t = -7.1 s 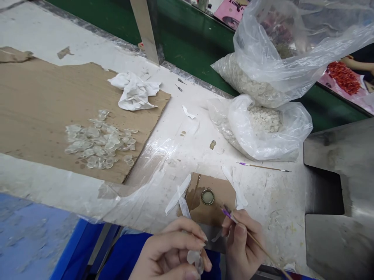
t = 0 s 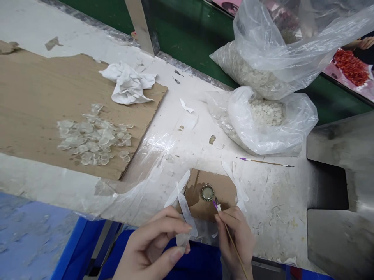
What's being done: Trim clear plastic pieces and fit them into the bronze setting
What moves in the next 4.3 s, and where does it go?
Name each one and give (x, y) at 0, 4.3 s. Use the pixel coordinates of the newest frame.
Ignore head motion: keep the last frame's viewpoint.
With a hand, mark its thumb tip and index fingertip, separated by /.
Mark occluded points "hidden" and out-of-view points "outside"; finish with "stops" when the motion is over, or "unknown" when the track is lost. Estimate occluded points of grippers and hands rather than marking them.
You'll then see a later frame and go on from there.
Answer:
purple-tipped twin-needle tool with wooden handle: (228, 230) (222, 244)
right hand: (221, 215)/(213, 216) outside

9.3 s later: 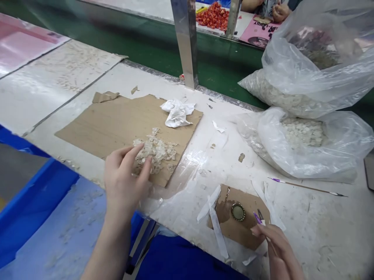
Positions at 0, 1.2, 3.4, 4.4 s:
purple-tipped twin-needle tool with wooden handle: (268, 239) (276, 260) (291, 271) hidden
small clear plastic piece: hidden hidden (218, 247) (228, 263)
left hand: (147, 158)/(153, 150) (233, 248)/(233, 257) (221, 254)/(220, 245) (231, 279)/(228, 258)
right hand: (261, 244)/(255, 230) (256, 232)/(243, 226) (269, 251)/(254, 237) unknown

